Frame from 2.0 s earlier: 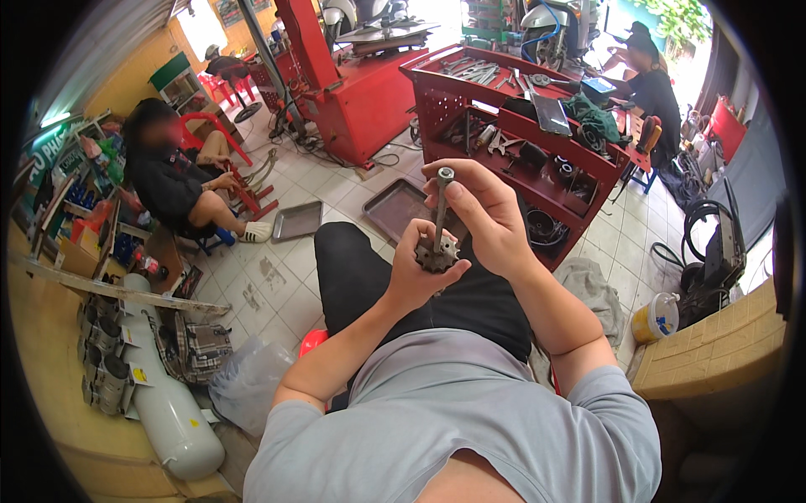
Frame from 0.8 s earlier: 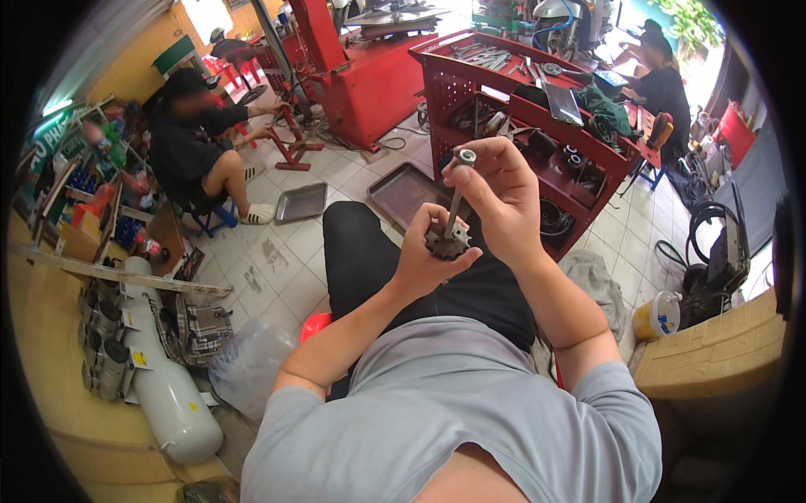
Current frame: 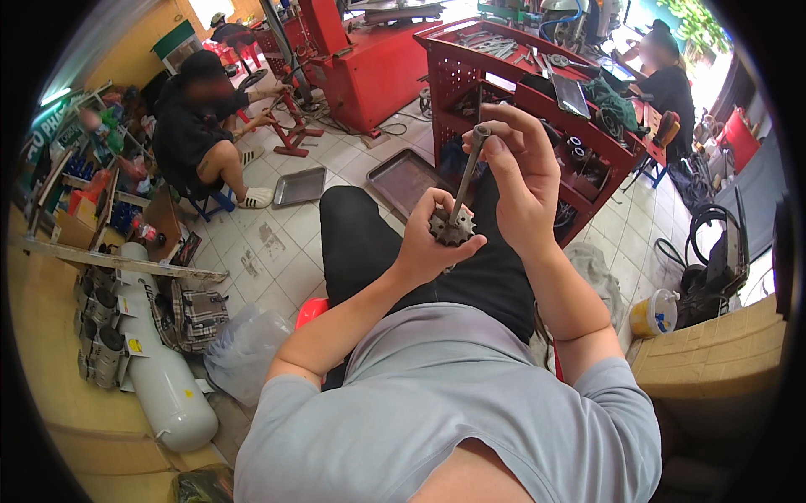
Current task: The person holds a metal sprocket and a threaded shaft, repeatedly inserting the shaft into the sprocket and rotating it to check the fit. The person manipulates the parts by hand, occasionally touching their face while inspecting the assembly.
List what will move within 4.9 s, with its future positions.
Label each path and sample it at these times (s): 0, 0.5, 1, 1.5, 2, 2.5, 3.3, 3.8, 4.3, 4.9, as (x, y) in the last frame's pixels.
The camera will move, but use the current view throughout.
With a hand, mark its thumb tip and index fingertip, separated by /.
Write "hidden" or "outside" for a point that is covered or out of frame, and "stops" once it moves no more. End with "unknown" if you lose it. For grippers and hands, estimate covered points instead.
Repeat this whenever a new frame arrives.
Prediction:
right hand: (495, 139)/(478, 117) (472, 156)/(476, 122) (479, 144)/(478, 119) (471, 148)/(476, 119) (483, 141)/(484, 113) (481, 147)/(482, 121) (479, 145)/(479, 123) (472, 147)/(483, 120) (489, 140)/(502, 112) (475, 146)/(480, 119)

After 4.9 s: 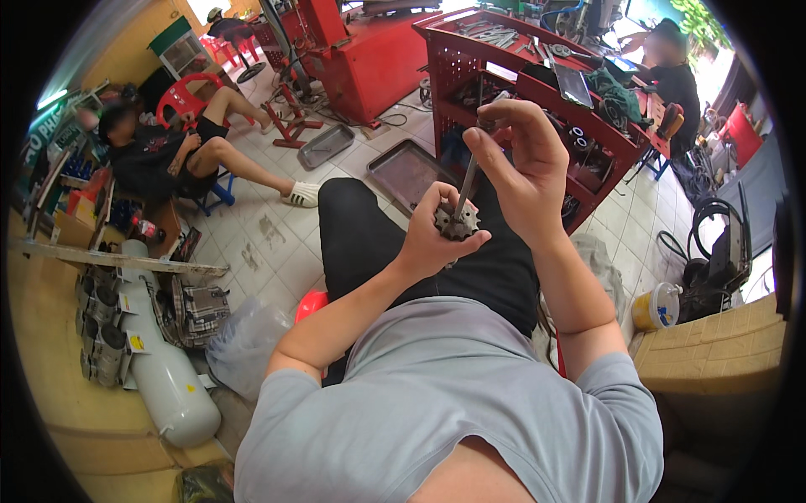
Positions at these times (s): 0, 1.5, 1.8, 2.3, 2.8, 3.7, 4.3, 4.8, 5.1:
metal shaft with socket end: (471, 174) (473, 167) (477, 163) (473, 169) (477, 162) (473, 180) (458, 176) (428, 163) (426, 163)
left hand: (486, 237)/(458, 207) (485, 236)/(457, 207) (485, 236)/(459, 206) (483, 248)/(464, 204) (462, 229)/(463, 184) (489, 251)/(478, 220) (482, 248)/(476, 209) (475, 242)/(465, 197) (474, 241)/(464, 197)
right hand: (477, 135)/(482, 107) (478, 134)/(489, 105) (483, 129)/(493, 104) (488, 125)/(489, 102) (487, 127)/(493, 103) (477, 141)/(462, 127) (729, 347)/(654, 288) unknown

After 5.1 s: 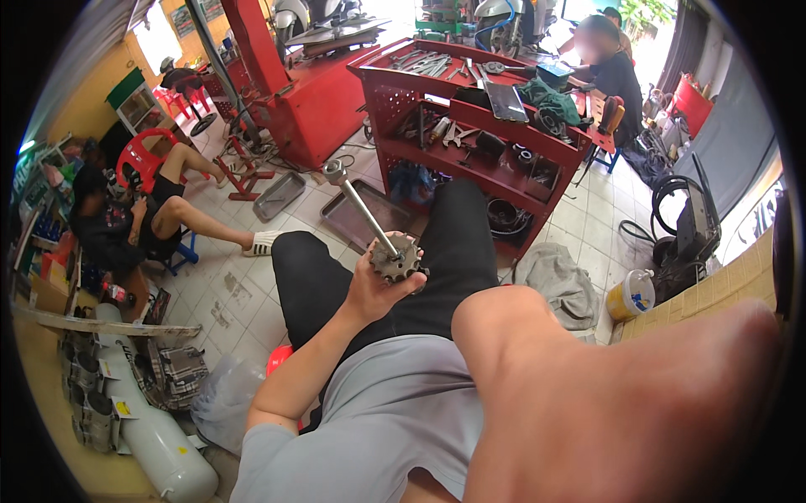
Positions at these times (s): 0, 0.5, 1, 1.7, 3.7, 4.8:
toothed metal sprocket: (394, 257) (397, 258) (398, 259) (408, 260) stops
metal shaft with socket end: (364, 211) (368, 213) (370, 214) (393, 209) (400, 209) (399, 213)
left hand: (421, 281)/(406, 239) (421, 280)/(408, 241) (425, 281)/(411, 241) (433, 282)/(419, 246) (436, 286)/(424, 252) (434, 282)/(420, 247)
right hand: (688, 463)/(656, 432) (668, 473)/(651, 438) (657, 478)/(653, 440) (618, 499)/(647, 441) unknown

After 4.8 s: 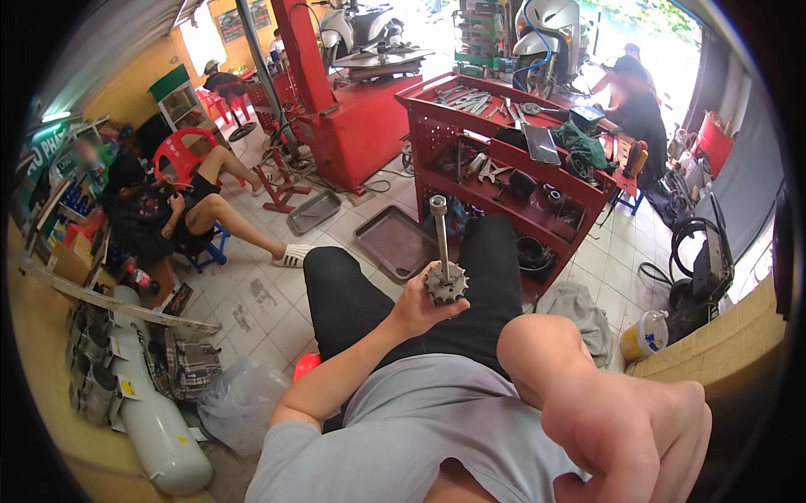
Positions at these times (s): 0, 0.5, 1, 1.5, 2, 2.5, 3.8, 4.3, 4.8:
toothed metal sprocket: (446, 283) (442, 277) (446, 279) (443, 288) (461, 302) (449, 300) stops
metal shaft with socket end: (442, 239) (438, 238) (450, 244) (455, 250) (461, 253) (458, 258) (458, 261) (466, 258) (466, 260)
left hand: (467, 304)/(457, 271) (464, 298)/(453, 269) (465, 301)/(456, 273) (458, 313)/(456, 261) (443, 315)/(456, 266) (472, 332)/(466, 269) (468, 313)/(460, 290) stops
right hand: (622, 491)/(644, 458) (459, 214)/(469, 192) (447, 232)/(451, 217) (452, 229)/(455, 219) (452, 227)/(457, 218) (452, 239)/(456, 227) (451, 242)/(453, 213) (477, 227)/(465, 208) (467, 230)/(475, 210)

